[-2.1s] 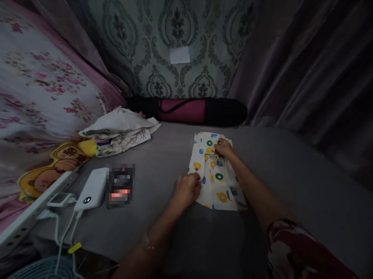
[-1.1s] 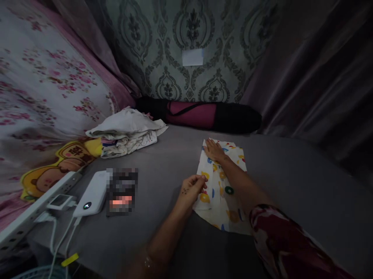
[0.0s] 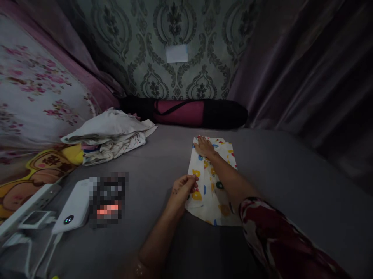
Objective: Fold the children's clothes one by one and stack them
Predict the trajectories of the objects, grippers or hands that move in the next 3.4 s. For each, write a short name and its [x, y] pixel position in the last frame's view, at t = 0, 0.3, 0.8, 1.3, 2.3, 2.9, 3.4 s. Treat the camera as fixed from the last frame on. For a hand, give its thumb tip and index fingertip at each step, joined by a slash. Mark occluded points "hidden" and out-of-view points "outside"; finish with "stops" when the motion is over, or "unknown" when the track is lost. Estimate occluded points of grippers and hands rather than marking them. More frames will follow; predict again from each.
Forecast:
left hand: [197, 175]/[197, 183] [195, 174]/[196, 181] [186, 170]/[186, 176] [180, 168]/[180, 173] [192, 176]/[191, 179] [206, 193]/[207, 195] [205, 193]/[206, 196]
right hand: [195, 143]/[199, 138] [201, 145]/[205, 140] [197, 155]/[199, 147] [188, 170]/[192, 159] [202, 174]/[205, 163] [206, 167]/[208, 158] [207, 151]/[209, 145]

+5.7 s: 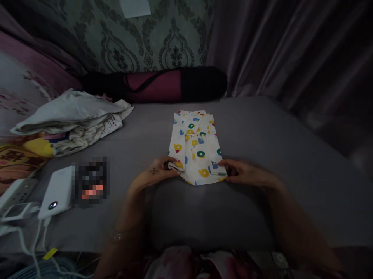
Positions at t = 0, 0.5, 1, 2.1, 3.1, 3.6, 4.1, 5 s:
white child's shirt with colorful letters: [196, 147] [196, 145] [195, 137] stops
right hand: [224, 179]/[216, 166] [222, 166]/[219, 169] [222, 152]/[220, 155] [205, 166]/[200, 153] [172, 162]/[172, 149] [162, 155]/[163, 144] [191, 159]/[188, 146] [200, 153]/[199, 141]

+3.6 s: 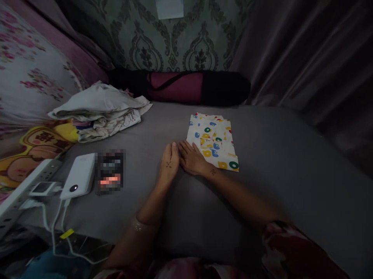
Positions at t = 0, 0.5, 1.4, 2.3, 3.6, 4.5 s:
white child's shirt with colorful letters: [211, 143] [212, 142] [211, 141] [211, 141] [213, 136] [219, 160]
left hand: [175, 143]/[179, 145] [199, 156]/[204, 147] [202, 158]/[198, 146] [203, 160]/[197, 146] [187, 154]/[194, 150] [191, 169]/[192, 167]
right hand: [177, 156]/[178, 145] [206, 164]/[204, 150] [215, 160]/[214, 147] [224, 155]/[225, 143] [237, 157]/[226, 153] [257, 178]/[250, 181]

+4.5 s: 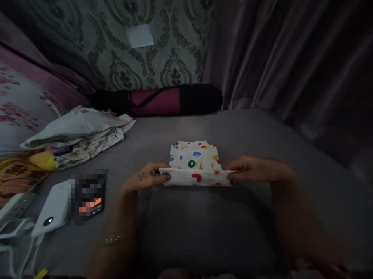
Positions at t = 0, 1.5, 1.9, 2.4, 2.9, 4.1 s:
white child's shirt with colorful letters: [196, 165] [196, 155] stops
left hand: [170, 178]/[173, 176] [174, 145]/[173, 146] [171, 149]/[167, 149] [173, 163]/[170, 155] [180, 162]/[184, 154] [191, 152]/[190, 146]
right hand: [230, 177]/[226, 181] [212, 142]/[214, 144] [220, 143]/[219, 149] [217, 160]/[217, 153] [199, 151]/[198, 142] [194, 155]/[193, 145]

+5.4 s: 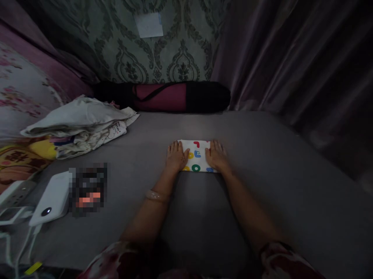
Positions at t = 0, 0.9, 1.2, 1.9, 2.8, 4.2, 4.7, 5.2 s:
white child's shirt with colorful letters: [197, 157] [198, 155] [197, 156] [197, 156] [196, 156] [197, 156] [198, 153] [199, 135]
left hand: [188, 149]/[180, 143] [190, 147]/[190, 140] [191, 149]/[190, 142] [190, 146]/[191, 141] [189, 148]/[182, 140] [178, 147]/[176, 148] [180, 141]/[175, 136] [178, 137]/[178, 128]
right hand: [207, 149]/[212, 142] [194, 148]/[194, 140] [195, 149]/[196, 141] [191, 158]/[192, 146] [204, 150]/[208, 141] [215, 148]/[216, 150] [217, 144]/[219, 146] [226, 143]/[225, 138]

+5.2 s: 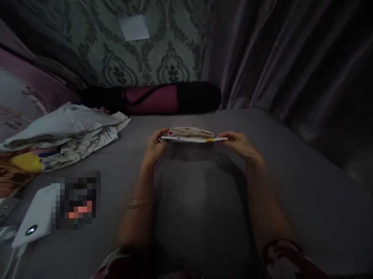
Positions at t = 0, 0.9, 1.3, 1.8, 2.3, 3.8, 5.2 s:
white child's shirt with colorful letters: [191, 136] [195, 158] stops
left hand: [171, 139]/[170, 131] [183, 147]/[186, 143] [188, 153]/[185, 145] [188, 152]/[184, 144] [187, 151]/[180, 144] unknown
right hand: [218, 142]/[218, 138] [203, 146]/[201, 139] [192, 154]/[193, 144] [194, 152]/[195, 142] [202, 149]/[207, 142] [180, 152]/[183, 143] [195, 152]/[198, 143]

